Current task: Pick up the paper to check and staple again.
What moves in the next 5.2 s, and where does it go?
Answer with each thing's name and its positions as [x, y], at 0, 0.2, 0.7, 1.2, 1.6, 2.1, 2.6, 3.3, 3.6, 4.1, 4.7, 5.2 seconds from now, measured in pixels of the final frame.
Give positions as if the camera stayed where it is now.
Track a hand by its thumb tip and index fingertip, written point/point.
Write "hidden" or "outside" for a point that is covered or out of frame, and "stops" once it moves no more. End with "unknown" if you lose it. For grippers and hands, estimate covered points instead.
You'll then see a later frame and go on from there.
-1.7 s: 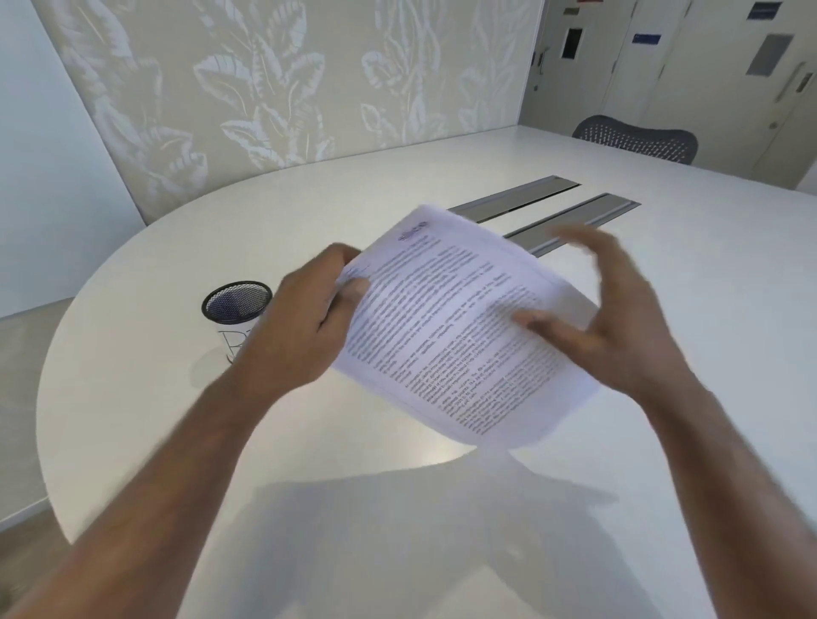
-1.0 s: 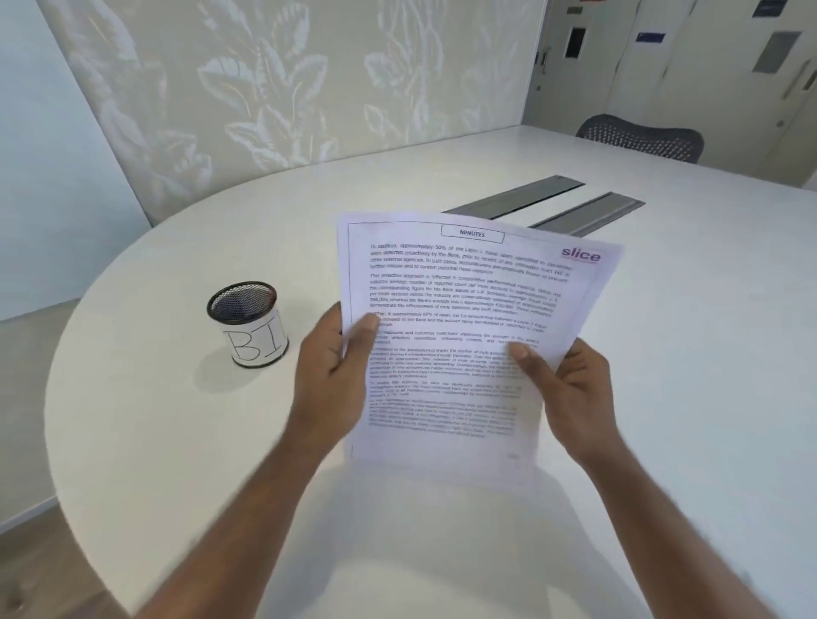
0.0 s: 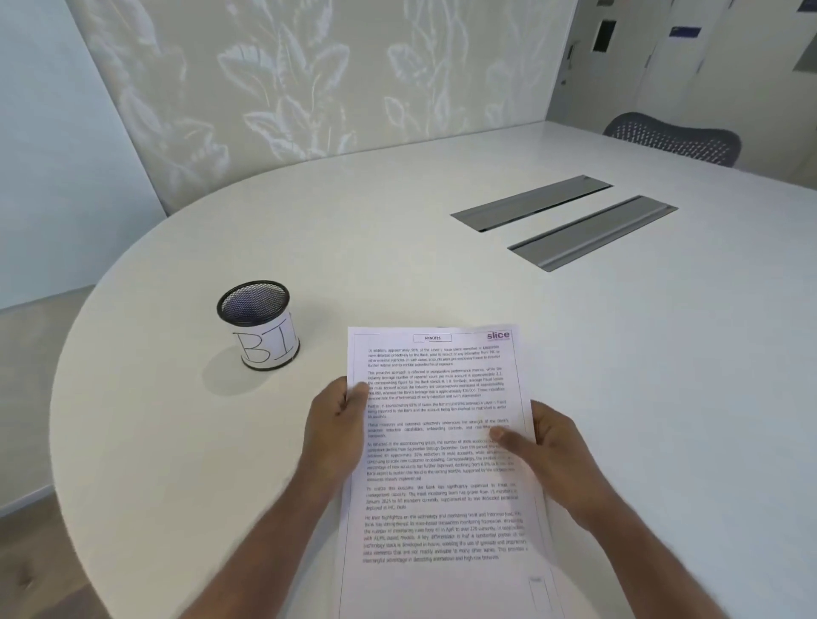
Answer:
stack of printed papers: [440, 444] [441, 446] [427, 457] stops
silver and yellow stapler: hidden [457, 331] [457, 331] [459, 302] [425, 291] [401, 292] [373, 311] [386, 314] [389, 317] [400, 325] [368, 326] [365, 326]
left hand: [361, 381]/[357, 414] [362, 385]/[359, 416] [349, 390]/[344, 420] [350, 395]/[344, 427] [356, 396]/[353, 426] [355, 395]/[357, 419] [356, 394]/[361, 415] [354, 396]/[355, 424] [352, 396]/[357, 418] [353, 394]/[359, 417] [355, 394]/[362, 416] [356, 396]/[368, 413]
right hand: [492, 429]/[488, 415] [490, 397]/[484, 389] [462, 311]/[468, 298] [446, 301]/[448, 305] [426, 284]/[401, 298] [405, 284]/[392, 301] [382, 313]/[367, 304] [395, 317]/[382, 308] [398, 318]/[384, 312] [408, 330]/[397, 323] [374, 329]/[364, 324] [370, 327]/[362, 325]

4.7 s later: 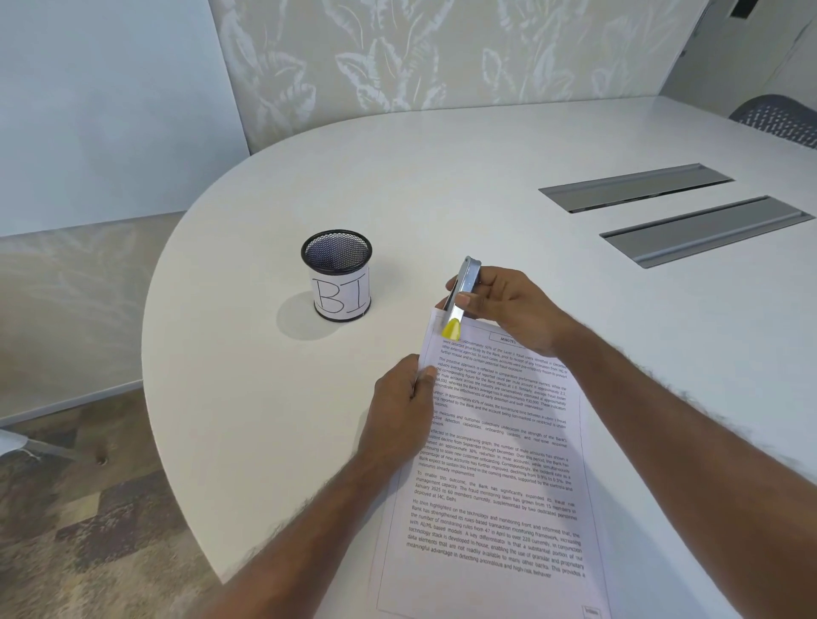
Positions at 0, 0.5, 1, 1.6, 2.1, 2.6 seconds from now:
silver and yellow stapler: [461, 296] [458, 296] [456, 296] [453, 294] [522, 276] [519, 319]
right hand: [457, 300]/[447, 293] [453, 297]/[446, 294] [452, 298]/[444, 292] [451, 300]/[445, 291] [515, 274]/[518, 276] [513, 329]/[517, 313]

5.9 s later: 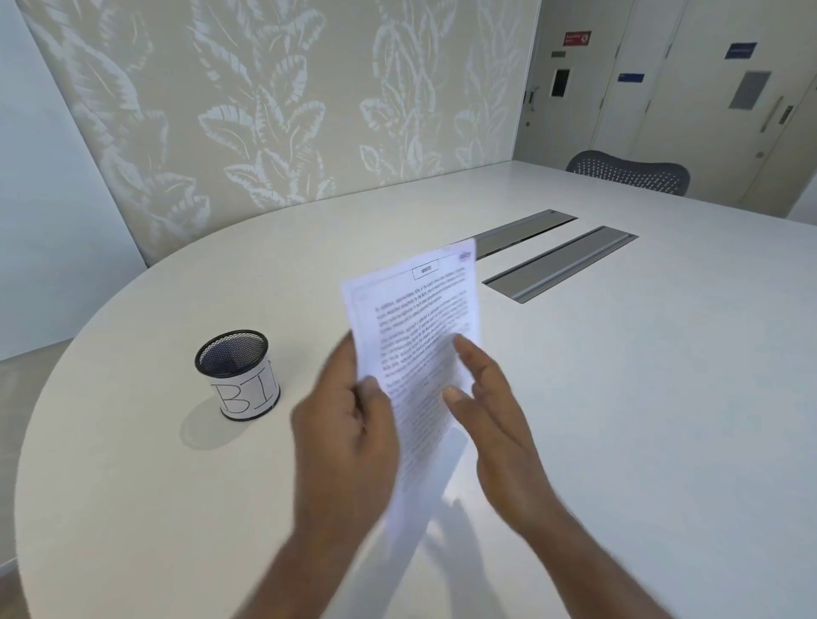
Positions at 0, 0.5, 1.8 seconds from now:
stack of printed papers: [419, 370] [366, 430] [365, 516]
left hand: [366, 382]/[391, 322] [282, 395]/[300, 356] [308, 475]/[294, 437]
right hand: [540, 300]/[543, 269] [447, 428]/[445, 426] [441, 513]/[444, 477]

